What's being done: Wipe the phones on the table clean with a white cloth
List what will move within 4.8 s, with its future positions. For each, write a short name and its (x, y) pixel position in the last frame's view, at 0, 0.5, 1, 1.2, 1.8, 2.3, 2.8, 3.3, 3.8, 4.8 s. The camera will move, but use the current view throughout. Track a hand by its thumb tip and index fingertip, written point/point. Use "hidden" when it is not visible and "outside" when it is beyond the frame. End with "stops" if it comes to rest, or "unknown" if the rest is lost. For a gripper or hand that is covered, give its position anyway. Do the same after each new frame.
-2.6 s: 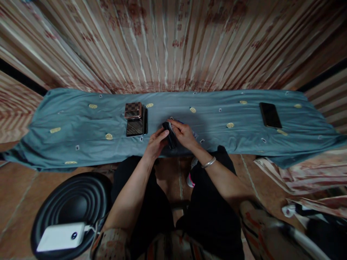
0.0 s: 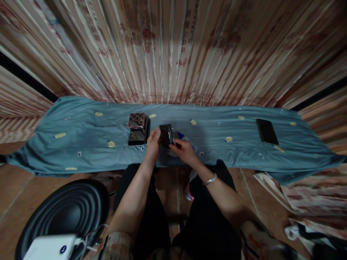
black flip phone: (166, 135) (166, 137) (167, 137) (171, 140) (171, 141) (172, 143) (169, 143) (169, 139) (168, 138) (167, 137)
white cloth: (171, 152) (174, 151) (184, 132) (175, 129) (174, 134) (174, 134) (171, 133) (169, 136) (168, 139) (167, 142)
left hand: (161, 130)/(161, 129) (160, 129)/(167, 130) (162, 133)/(167, 132) (166, 135)/(170, 134) (170, 136)/(173, 136) (172, 136)/(174, 134) (166, 135)/(170, 134) (166, 136)/(169, 134) unknown
right hand: (169, 146)/(168, 147) (170, 145)/(168, 144) (185, 130)/(180, 131) (178, 136)/(172, 130) (176, 138)/(171, 128) (177, 139)/(171, 128) (175, 142)/(166, 133) (170, 148)/(163, 142) (168, 147)/(163, 145) (166, 148)/(168, 136)

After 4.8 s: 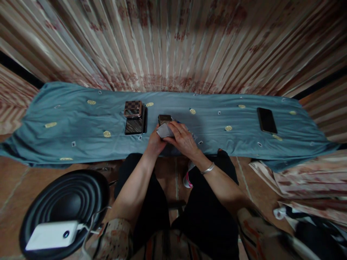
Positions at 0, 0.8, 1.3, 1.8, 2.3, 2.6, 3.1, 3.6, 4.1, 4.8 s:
black flip phone: (165, 126) (164, 126) (164, 128) (168, 128) (170, 131) (169, 133) (167, 131) (165, 128) (165, 127) (172, 125)
white cloth: (165, 131) (168, 129) (170, 126) (173, 122) (172, 120) (169, 123) (165, 128) (164, 128) (166, 127) (185, 114)
left hand: (159, 123)/(165, 123) (161, 123)/(165, 121) (161, 123)/(166, 120) (164, 124)/(167, 123) (166, 126)/(171, 126) (166, 127)/(171, 125) unknown
right hand: (164, 137)/(166, 125) (167, 137)/(169, 131) (172, 133)/(168, 129) (176, 128)/(172, 123) (177, 127)/(172, 120) (174, 130)/(167, 123) (166, 140)/(161, 131) (166, 140)/(161, 132) (167, 138)/(163, 130) (188, 119)/(185, 117)

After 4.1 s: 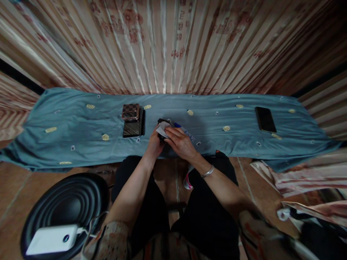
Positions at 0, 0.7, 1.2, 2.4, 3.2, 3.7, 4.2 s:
black flip phone: (163, 129) (170, 127) (178, 132) (170, 129) (171, 131) (173, 130) (174, 132)
white cloth: (163, 129) (181, 115) (191, 107) (166, 119) (168, 121) (177, 113) (181, 114)
left hand: (161, 128)/(163, 123) (161, 128)/(166, 125) (168, 133)/(176, 135) (163, 131)/(169, 129) (164, 132)/(169, 130) (165, 133)/(169, 132) (166, 134)/(170, 133)
right hand: (164, 140)/(161, 132) (185, 121)/(182, 119) (192, 111)/(190, 110) (170, 124)/(165, 120) (170, 128)/(164, 122) (178, 117)/(173, 112) (184, 115)/(179, 111)

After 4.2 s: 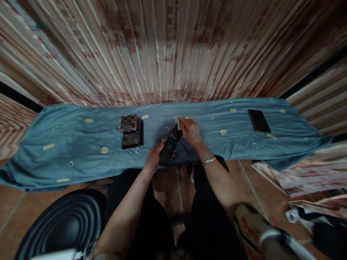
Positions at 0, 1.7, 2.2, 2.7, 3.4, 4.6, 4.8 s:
black flip phone: (173, 140) (166, 132) (163, 132) (163, 132) (157, 133) (160, 136) (160, 136)
white cloth: (178, 122) hidden (168, 134) (166, 134) stops
left hand: (165, 143)/(169, 142) (158, 137)/(164, 134) (157, 137)/(160, 133) (157, 139)/(160, 133) (151, 138)/(156, 133) (154, 140)/(157, 135) (155, 141)/(157, 136)

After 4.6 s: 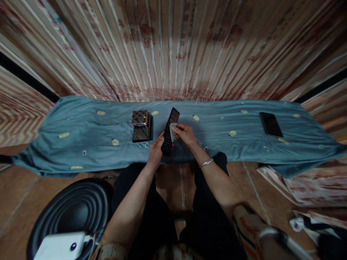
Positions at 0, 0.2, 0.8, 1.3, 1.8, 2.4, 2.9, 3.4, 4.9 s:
black flip phone: (170, 131) (170, 132) (168, 132) (172, 134) (173, 134) (176, 136) (176, 136) (173, 134) (172, 132)
white cloth: (173, 131) (174, 131) (173, 132) (177, 124) (177, 125) (183, 124) (187, 121) (177, 126) (172, 124)
left hand: (164, 135)/(166, 131) (165, 136)/(167, 131) (162, 135)/(166, 131) (166, 136)/(169, 133) (166, 137)/(171, 134) (170, 140)/(172, 137) (167, 140)/(173, 136) (166, 138)/(173, 135) (166, 135)/(171, 132)
right hand: (170, 127)/(171, 129) (170, 126)/(170, 127) (169, 128)/(171, 130) (174, 124)/(178, 120) (172, 128)/(182, 113) (181, 120)/(184, 119) (182, 119)/(191, 110) (171, 128)/(187, 110) (173, 132)/(166, 125)

